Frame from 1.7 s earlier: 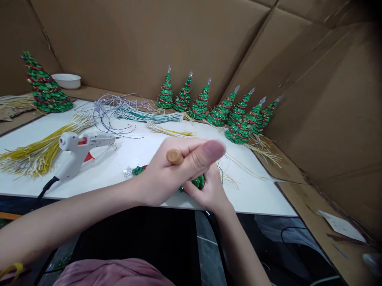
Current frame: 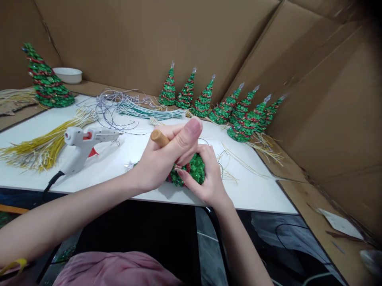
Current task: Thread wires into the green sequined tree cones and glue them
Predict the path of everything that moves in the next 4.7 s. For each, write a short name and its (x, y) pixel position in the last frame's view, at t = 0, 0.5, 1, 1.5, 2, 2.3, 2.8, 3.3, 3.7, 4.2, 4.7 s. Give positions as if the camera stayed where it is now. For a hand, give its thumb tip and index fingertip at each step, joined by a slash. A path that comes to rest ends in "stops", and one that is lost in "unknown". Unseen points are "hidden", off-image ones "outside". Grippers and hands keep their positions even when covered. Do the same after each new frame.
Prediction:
green sequined tree cone: (181, 172) (180, 174) (182, 175) (177, 169) stops
wooden-handled awl: (160, 139) (166, 145) (174, 147) (180, 153) (161, 133) (160, 132) (165, 139) (158, 129) (165, 134) (159, 129) (164, 130)
left hand: (211, 117)/(177, 160) (209, 133)/(180, 165) (226, 136)/(186, 167) (223, 146)/(188, 168) (203, 112)/(178, 153) (200, 106)/(174, 150) (203, 121)/(181, 154) (199, 105)/(173, 147) (202, 113)/(176, 150) (199, 106)/(175, 148) (201, 107)/(177, 148)
right hand: (180, 169)/(186, 160) (179, 170)/(186, 155) (179, 171)/(186, 158) (178, 168)/(184, 157) (177, 161)/(184, 151) stops

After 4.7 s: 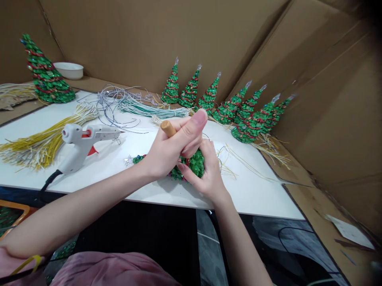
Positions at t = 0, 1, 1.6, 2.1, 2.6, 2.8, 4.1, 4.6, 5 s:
wooden-handled awl: (168, 130) (159, 121) (164, 124) (168, 128) (176, 127) (176, 126) (151, 136) (154, 137) (153, 140)
left hand: (215, 103)/(182, 149) (208, 77)/(175, 141) (221, 95)/(182, 146) (220, 98)/(183, 146) (232, 106)/(187, 152) (234, 107)/(187, 153) (192, 107)/(169, 161) (194, 110)/(171, 160) (196, 116)/(171, 162)
right hand: (180, 162)/(187, 154) (180, 162)/(187, 151) (179, 162)/(187, 152) (180, 162)/(188, 153) (179, 163)/(187, 154) (179, 163)/(187, 153) (180, 176)/(187, 156) (180, 175)/(187, 156) (179, 172)/(186, 155)

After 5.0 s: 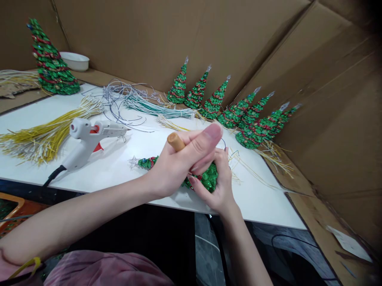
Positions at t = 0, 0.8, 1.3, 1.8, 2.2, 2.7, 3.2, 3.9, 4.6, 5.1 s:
green sequined tree cone: (189, 177) (189, 178) (190, 178) (190, 178) (190, 178) (190, 178) (191, 179) (184, 167) stops
wooden-handled awl: (176, 143) (176, 149) (184, 148) (187, 145) (188, 146) (186, 143) (190, 147) (143, 105) hidden hidden
single yellow wire: (259, 180) (259, 180) (259, 180) (259, 180) (259, 180) (259, 180) (259, 180) (259, 180) (259, 180) (252, 171)
left hand: (234, 122)/(191, 168) (244, 125)/(193, 174) (250, 132)/(197, 173) (253, 127)/(199, 172) (248, 132)/(200, 173) (252, 127)/(196, 169) (253, 133)/(201, 171) (182, 105)/(159, 120) (161, 137)/(160, 137) (163, 143)/(163, 145)
right hand: (189, 176)/(197, 159) (189, 178)/(198, 158) (189, 178)/(198, 153) (188, 178)/(198, 156) (189, 178)/(198, 158) (188, 177)/(199, 154) (189, 177)/(197, 157) (234, 165)/(195, 152) (289, 156)/(257, 150) (249, 170)/(255, 172)

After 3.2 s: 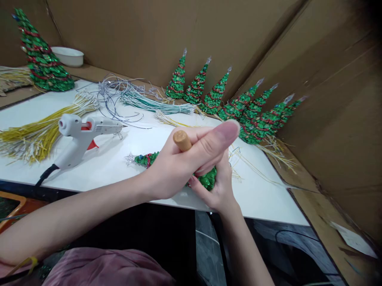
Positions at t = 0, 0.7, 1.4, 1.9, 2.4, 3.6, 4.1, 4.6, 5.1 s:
green sequined tree cone: (189, 176) (181, 164) (179, 162) (179, 162) (179, 162) (188, 169) (184, 180) stops
wooden-handled awl: (183, 141) (131, 96) hidden hidden (147, 139) stops
single yellow wire: (261, 176) (261, 176) (261, 176) (253, 167) (282, 138) (190, 179) (130, 124) (131, 130) (131, 132)
left hand: (253, 123)/(196, 168) (174, 95)/(151, 113) (158, 133)/(157, 133) (161, 140)/(160, 141) (185, 121)/(182, 125) (211, 197)/(179, 177) (172, 188)/(166, 198) (173, 189)/(170, 197) (171, 191)/(166, 194)
right hand: (186, 174)/(195, 153) (233, 161)/(192, 148) (293, 150)/(258, 144) (250, 166)/(256, 168) (280, 134)/(281, 141) (196, 201)/(202, 143) (196, 218)/(216, 156) (196, 219)/(217, 162) (196, 217)/(213, 161)

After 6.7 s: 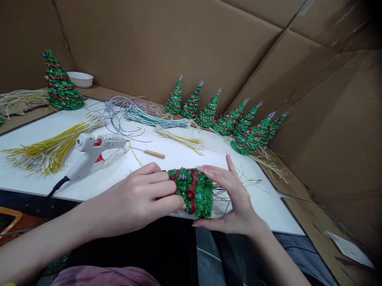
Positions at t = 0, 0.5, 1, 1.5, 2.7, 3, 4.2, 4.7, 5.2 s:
green sequined tree cone: (183, 190) (186, 177) (189, 174) (189, 173) (190, 174) (191, 174) (192, 174) (190, 174) (189, 174)
single yellow wire: (137, 158) (146, 156) (158, 159) (161, 160) (165, 160) (165, 160) (221, 187) (217, 188) (218, 191)
left hand: (174, 202)/(175, 206) (181, 189)/(182, 195) (192, 184)/(189, 187) (193, 185)/(190, 188) (190, 190)/(192, 192) (191, 189)/(192, 191) (182, 184)/(201, 187) (192, 187)/(204, 186) (193, 187)/(200, 195)
right hand: (194, 223)/(204, 173) (192, 206)/(196, 166) (199, 206)/(207, 160) (237, 203)/(230, 194) (205, 188)/(198, 188) (203, 189)/(198, 190) (210, 185)/(199, 192) (197, 187)/(198, 192) (197, 186)/(197, 191)

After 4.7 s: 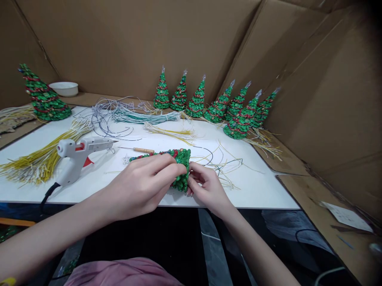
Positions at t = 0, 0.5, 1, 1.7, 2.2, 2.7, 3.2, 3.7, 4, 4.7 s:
single yellow wire: (190, 174) (190, 176) (198, 178) (207, 180) (211, 181) (196, 171) (173, 169) (175, 169) stops
left hand: (170, 176)/(180, 174) (168, 176)/(177, 182) (177, 178)/(197, 171) (175, 187)/(195, 169) (173, 183)/(193, 169) (178, 185)/(183, 168) (168, 173)/(169, 172) (170, 171)/(168, 173) (173, 172)/(170, 174) (175, 173)/(172, 175)
right hand: (181, 176)/(184, 181) (181, 176)/(182, 180) (183, 175)/(182, 178) (217, 181)/(218, 185) (232, 186)/(234, 192) (215, 184)/(210, 183) (191, 172)/(188, 178) (185, 170)/(187, 175) (184, 170)/(182, 173) (182, 176)/(179, 175)

